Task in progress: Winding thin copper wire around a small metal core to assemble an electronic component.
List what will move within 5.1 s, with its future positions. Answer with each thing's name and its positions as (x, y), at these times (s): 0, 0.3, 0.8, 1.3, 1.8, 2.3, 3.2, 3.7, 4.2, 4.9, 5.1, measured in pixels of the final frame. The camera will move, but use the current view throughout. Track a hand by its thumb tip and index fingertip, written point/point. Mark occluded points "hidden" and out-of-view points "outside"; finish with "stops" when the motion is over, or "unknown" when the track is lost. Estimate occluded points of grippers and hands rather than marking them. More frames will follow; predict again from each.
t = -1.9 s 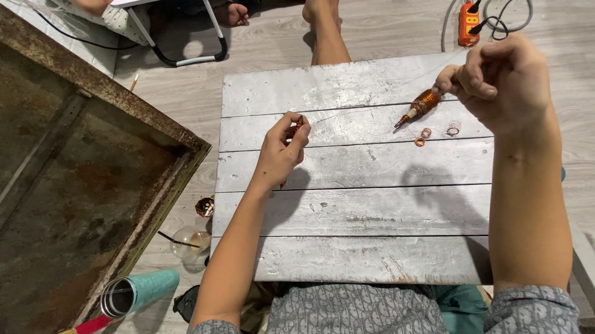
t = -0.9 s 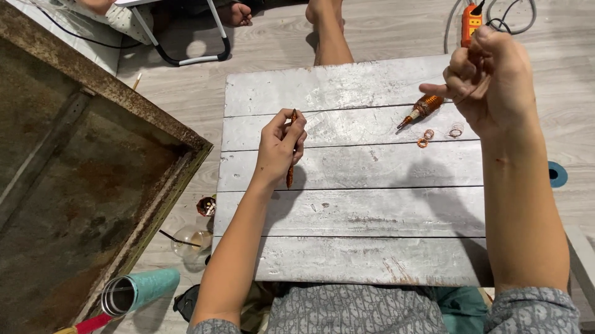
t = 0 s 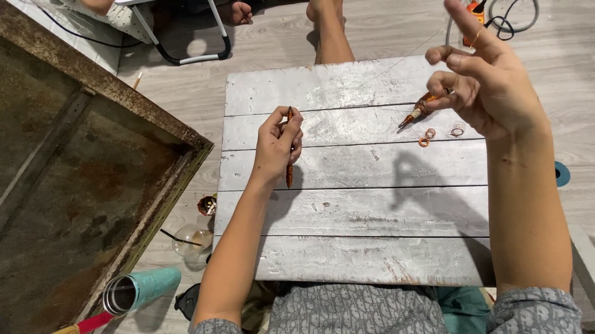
slim copper-wound metal core: (290, 148) (291, 148) (289, 148) (290, 148) (291, 148) (292, 149) (292, 150) (282, 143) (308, 134) (329, 157) (334, 175)
thin copper wire strand: (390, 70) (390, 79) (395, 89) (391, 72) hidden hidden hidden hidden hidden hidden hidden
left hand: (300, 117)/(303, 120) (301, 119)/(304, 121) (299, 118)/(302, 120) (300, 118)/(304, 121) (301, 120)/(305, 122) (304, 122)/(306, 123) (304, 120)/(307, 126) (296, 116)/(301, 119) (326, 130)/(330, 130) (348, 156)/(347, 166) (350, 176)/(350, 186)
right hand: (455, 62)/(448, 3) (472, 43)/(465, 42) (499, 38)/(489, 73) (469, 73)/(446, 0) (466, 44)/(441, 34) (474, 39)/(430, 70) (468, 46)/(429, 38) (452, 73)/(421, 68) (449, 107)/(454, 87) (357, 159)/(349, 165) (365, 164)/(349, 161)

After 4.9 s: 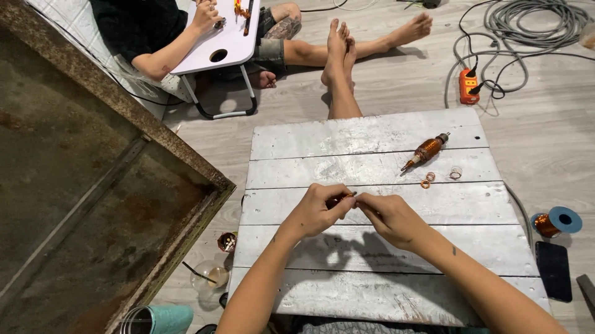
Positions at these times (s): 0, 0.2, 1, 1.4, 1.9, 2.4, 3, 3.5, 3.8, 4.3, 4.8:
slim copper-wound metal core: (337, 199) (341, 216) (338, 199) (329, 189) (344, 219) (335, 195) (279, 188) (223, 179) (195, 186) (194, 192) (241, 196)
thin copper wire strand: hidden hidden hidden hidden hidden hidden hidden (282, 152) (255, 149) hidden hidden
left hand: (353, 199)/(353, 208) (355, 218)/(355, 227) (346, 198)/(346, 201) (342, 184)/(340, 193) (351, 221)/(348, 230) (348, 197)/(349, 201) (274, 154)/(283, 157) (187, 140)/(202, 142) (154, 151)/(170, 152) (152, 160)/(166, 160) (264, 180)/(272, 184)
right hand: (362, 202)/(355, 208) (370, 207)/(356, 204) (365, 206)/(363, 202) (362, 204)/(359, 202) (364, 204)/(361, 206) (360, 211)/(355, 205) (366, 182)/(352, 169) (375, 162)/(367, 155) (372, 164)/(353, 142) (366, 160)/(351, 150) (367, 155)/(364, 151)

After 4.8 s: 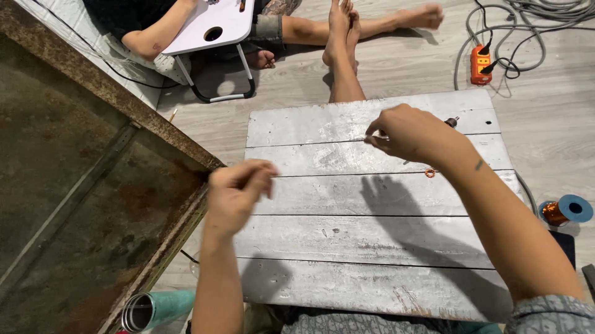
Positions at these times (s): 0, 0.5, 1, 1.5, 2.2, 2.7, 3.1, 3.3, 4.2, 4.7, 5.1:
slim copper-wound metal core: (244, 184) (316, 173) (336, 193) (343, 209) (338, 201) (333, 189) (344, 211) (335, 189) (338, 188) (322, 171) (292, 172)
thin copper wire strand: hidden hidden hidden hidden (365, 199) (350, 199) (350, 198) (350, 198) (350, 196) hidden hidden
left hand: (268, 167)/(277, 171) (335, 174)/(335, 175) (343, 196)/(341, 197) (348, 212)/(349, 214) (343, 206)/(344, 202) (338, 194)/(335, 189) (346, 213)/(344, 208) (337, 195)/(343, 190) (344, 197)/(351, 186) (335, 175)/(338, 175) (301, 150)/(303, 158)
right hand: (376, 139)/(373, 135) (347, 179)/(327, 184) (362, 195)/(357, 197) (368, 197)/(353, 196) (363, 204)/(354, 202) (362, 209)/(347, 201) (367, 202)/(355, 199) (361, 206)/(352, 201) (363, 197)/(354, 196) (377, 180)/(364, 172) (385, 172)/(381, 152)

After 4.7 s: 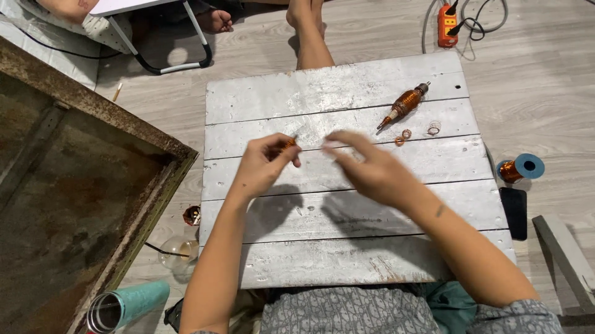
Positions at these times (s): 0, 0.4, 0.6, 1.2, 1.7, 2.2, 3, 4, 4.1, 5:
slim copper-wound metal core: (284, 147) (250, 151) (251, 150) (295, 157) (319, 191) (306, 164) (313, 168) (316, 173) (320, 189) (315, 160)
left hand: (299, 151)/(302, 150) (258, 124)/(262, 133) (260, 124)/(263, 132) (307, 158)/(308, 166) (322, 195)/(321, 201) (311, 173)/(313, 169) (311, 169)/(311, 184) (314, 174)/(322, 184) (319, 186)/(327, 197) (315, 160)/(313, 180)
right hand: (343, 153)/(328, 146) (351, 144)/(347, 122) (343, 149)/(339, 129) (320, 170)/(313, 153) (333, 172)/(329, 175) (331, 170)/(325, 171) (333, 176)/(329, 179) (332, 177)/(329, 180) (333, 176)/(331, 179) (333, 169)/(330, 169)

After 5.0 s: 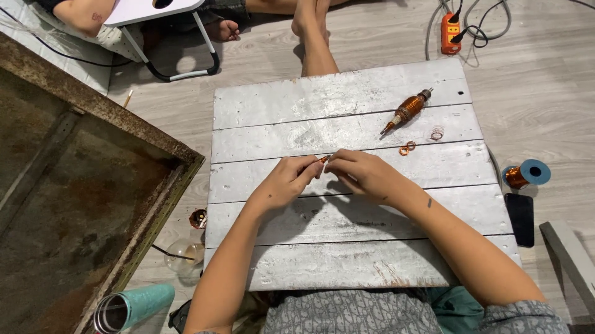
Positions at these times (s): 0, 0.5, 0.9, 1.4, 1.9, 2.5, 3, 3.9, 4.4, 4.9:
slim copper-wound metal core: (318, 161) (299, 147) (300, 151) (309, 155) (311, 156) (313, 159) (308, 156) (307, 154) (307, 146) (266, 116)
thin copper wire strand: hidden (328, 148) (330, 152) (330, 161) (328, 167) (325, 168) (323, 174) (330, 164) (325, 160) hidden
left hand: (318, 162)/(316, 181) (304, 144)/(307, 163) (315, 151)/(315, 155) (323, 157)/(323, 161) (323, 159)/(325, 162) (322, 161)/(322, 169) (318, 160)/(317, 165) (317, 161)/(316, 166) (315, 153)/(313, 157) (279, 114)/(280, 117)
right hand: (335, 170)/(333, 171) (347, 151)/(338, 141) (346, 149)/(341, 148) (340, 159)/(335, 157) (334, 166)/(330, 167) (330, 170)/(329, 173) (326, 173)/(328, 175) (332, 169)/(334, 166) (336, 165)/(331, 164) (357, 172)/(350, 169)

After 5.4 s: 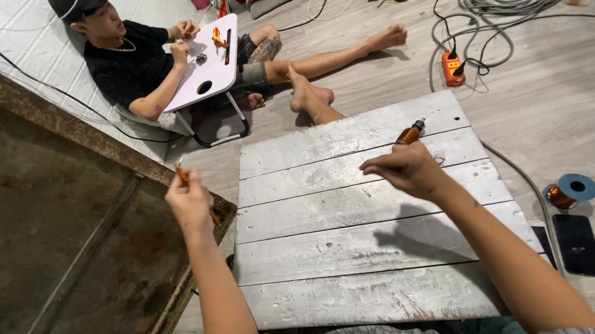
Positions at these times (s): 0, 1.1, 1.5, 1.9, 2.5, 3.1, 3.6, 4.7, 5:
slim copper-wound metal core: (197, 195) (182, 210) (209, 193) (303, 202) (319, 219) (319, 222) (306, 199) (325, 237) (315, 209)
left hand: (194, 170)/(198, 170) (166, 186)/(179, 194) (208, 178)/(225, 193) (310, 202)/(305, 211) (318, 224)/(321, 227) (321, 225)/(323, 235) (307, 204)/(311, 213) (323, 236)/(324, 251) (316, 210)/(317, 223)
right hand: (368, 171)/(364, 168) (392, 130)/(386, 132) (388, 142)/(375, 122) (317, 206)/(312, 213) (342, 211)/(339, 213) (334, 214)/(321, 216) (333, 209)/(325, 211) (340, 214)/(328, 213) (347, 224)/(333, 219)

